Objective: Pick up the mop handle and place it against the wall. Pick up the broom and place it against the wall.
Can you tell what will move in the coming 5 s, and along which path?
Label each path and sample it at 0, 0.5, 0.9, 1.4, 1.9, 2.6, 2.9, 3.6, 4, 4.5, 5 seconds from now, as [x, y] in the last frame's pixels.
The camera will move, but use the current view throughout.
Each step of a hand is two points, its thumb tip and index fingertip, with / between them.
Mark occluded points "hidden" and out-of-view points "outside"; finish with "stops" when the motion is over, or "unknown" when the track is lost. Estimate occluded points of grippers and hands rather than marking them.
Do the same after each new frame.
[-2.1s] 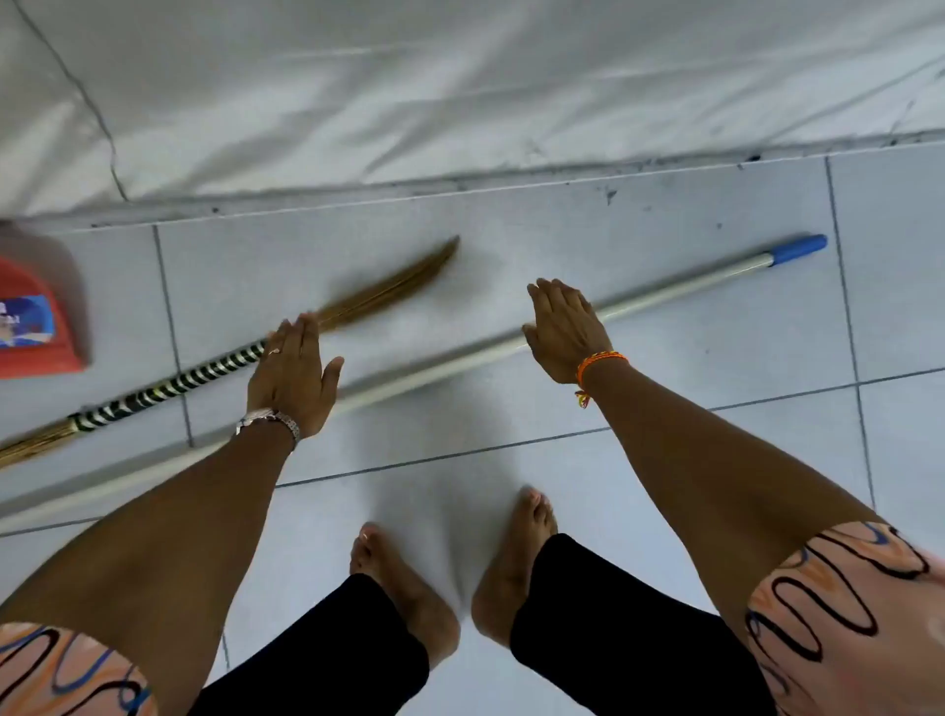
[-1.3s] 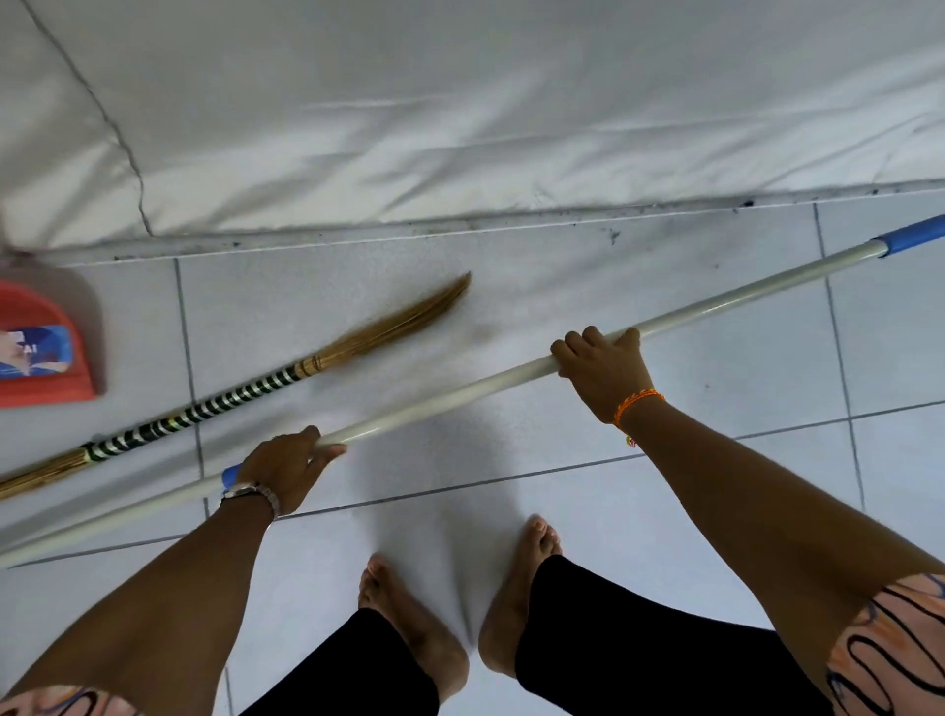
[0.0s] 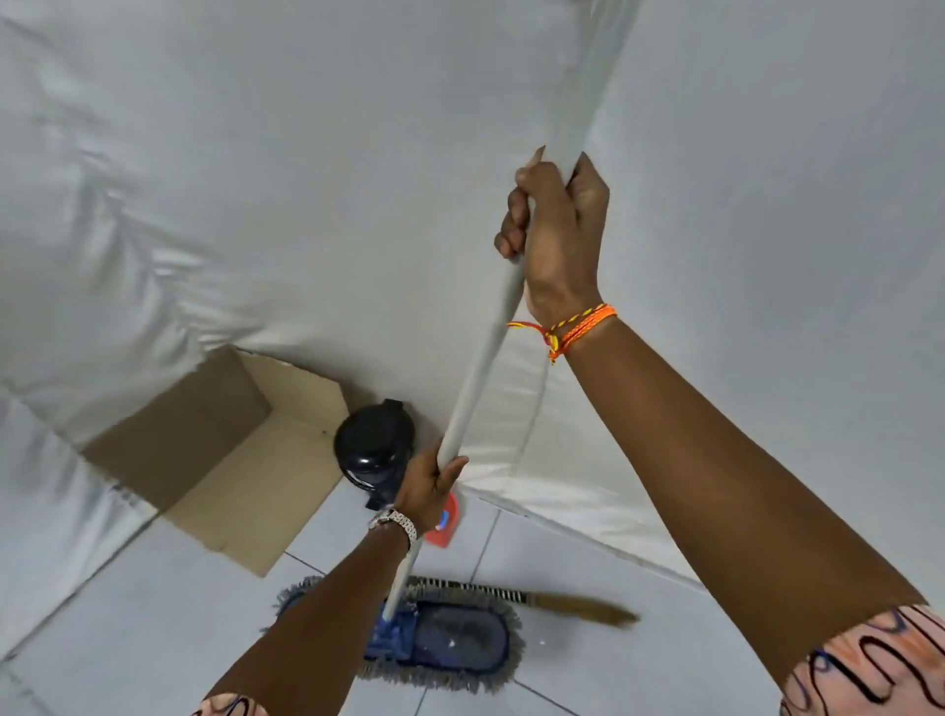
flat mop with white handle and blue head: [465, 406] [161, 346] [74, 318] [70, 267] [117, 245] [185, 259] [213, 272] [257, 272] [266, 272] [269, 282] [269, 282]
left hand: [456, 457]/[449, 472] [233, 387]/[223, 412] [155, 379]/[125, 383] [133, 312]/[122, 328] [164, 295]/[153, 303] [218, 301]/[201, 304] [238, 309]/[224, 311] [276, 297]/[268, 303] [271, 299]/[273, 303] [248, 286]/[254, 288] [231, 385]/[227, 392]
right hand: [511, 178]/[514, 188] [23, 14]/[49, 63] outside outside [44, 110]/[49, 132] [139, 143]/[125, 158] [172, 172]/[165, 188] [237, 171]/[234, 183] [243, 167]/[248, 182] [240, 189]/[265, 187] [299, 452]/[308, 448]

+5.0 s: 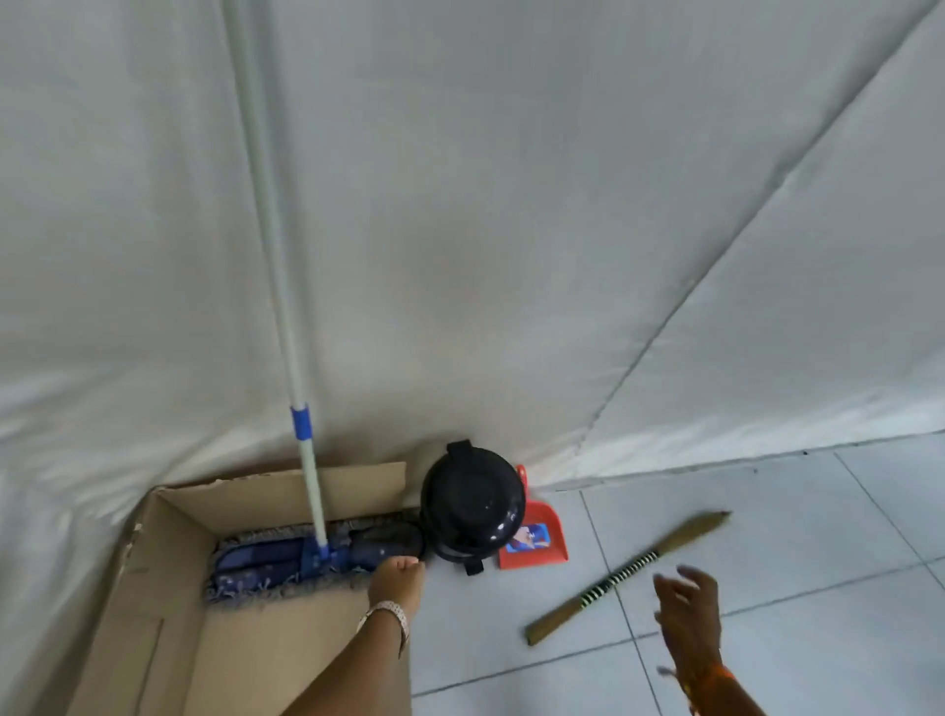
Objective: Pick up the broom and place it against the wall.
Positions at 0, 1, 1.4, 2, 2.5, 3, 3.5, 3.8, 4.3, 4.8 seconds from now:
straw broom with striped handle: [623, 574] [623, 574] [623, 574] [624, 582] [633, 577] [717, 482] [720, 446] [644, 507] [383, 595] [92, 538]
left hand: [430, 572]/[436, 587] [688, 595]/[666, 592] [675, 595]/[651, 586] [601, 616]/[585, 598] [615, 600]/[607, 591] [732, 469]/[706, 462] [780, 403]/[724, 394] [713, 460]/[703, 445] [374, 515]/[374, 477] outside
right hand: [666, 600]/[686, 589] [865, 599]/[856, 579] [790, 566]/[776, 545] [658, 570]/[645, 552] [670, 556]/[661, 554] [762, 479]/[745, 475] [759, 475]/[744, 467] [673, 554]/[655, 540] [427, 654]/[411, 635] [156, 616]/[163, 577]

